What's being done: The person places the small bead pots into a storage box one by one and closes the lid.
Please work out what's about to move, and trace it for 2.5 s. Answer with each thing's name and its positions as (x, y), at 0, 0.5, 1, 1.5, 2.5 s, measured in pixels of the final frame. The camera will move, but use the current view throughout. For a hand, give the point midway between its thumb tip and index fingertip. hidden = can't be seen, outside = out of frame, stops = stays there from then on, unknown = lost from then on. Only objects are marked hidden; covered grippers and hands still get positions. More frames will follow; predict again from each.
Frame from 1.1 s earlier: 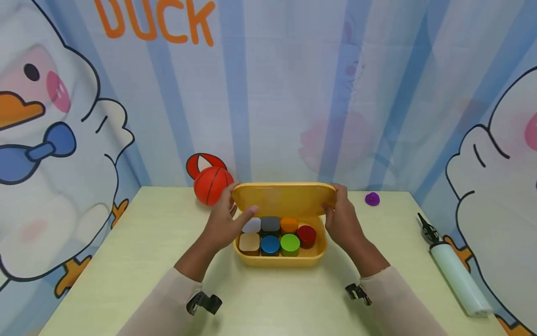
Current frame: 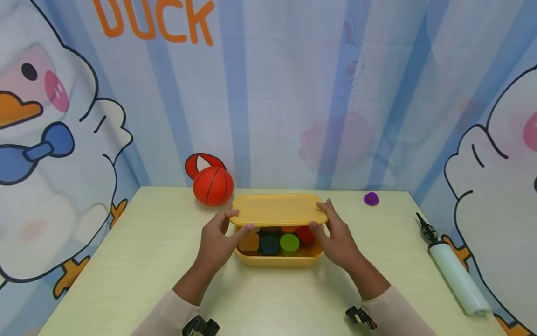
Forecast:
yellow plastic box lid: (279, 210) (282, 223) (282, 229) (281, 231) hidden
left hand: (248, 214) (250, 233) (251, 239) (250, 240) unknown
right hand: (309, 209) (313, 225) (311, 234) (309, 239) unknown

